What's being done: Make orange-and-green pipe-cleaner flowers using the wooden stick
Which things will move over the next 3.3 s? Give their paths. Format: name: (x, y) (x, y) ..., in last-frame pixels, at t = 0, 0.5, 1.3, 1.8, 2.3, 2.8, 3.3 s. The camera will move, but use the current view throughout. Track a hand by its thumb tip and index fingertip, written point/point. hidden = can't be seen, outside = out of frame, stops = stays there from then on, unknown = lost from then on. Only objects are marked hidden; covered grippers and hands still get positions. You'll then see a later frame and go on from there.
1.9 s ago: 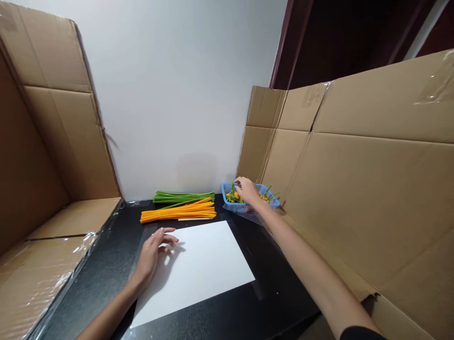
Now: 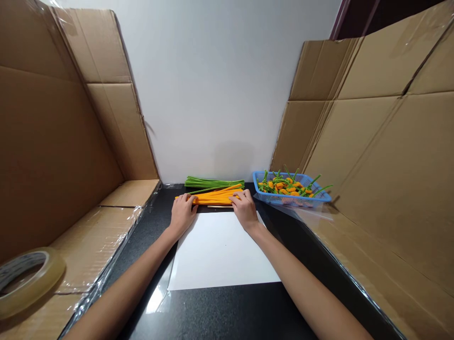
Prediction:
orange pipe cleaner: hidden (222, 198) (230, 193) (203, 216) (202, 218) (202, 221) (219, 207)
thin wooden stick: (219, 207) (219, 207) (224, 216) (224, 208) (223, 214) (225, 213) (214, 208)
left hand: (195, 205)/(198, 200) (194, 202)/(195, 203) (216, 215)/(213, 194) (208, 211)/(200, 190) (212, 205)/(212, 202) (216, 210)/(215, 205) (209, 215)/(214, 208)
right hand: (234, 200)/(227, 202) (255, 197)/(248, 197) (216, 215)/(217, 222) (215, 212)/(219, 214) (219, 218)/(219, 216) (219, 213)/(219, 208) (221, 213)/(220, 205)

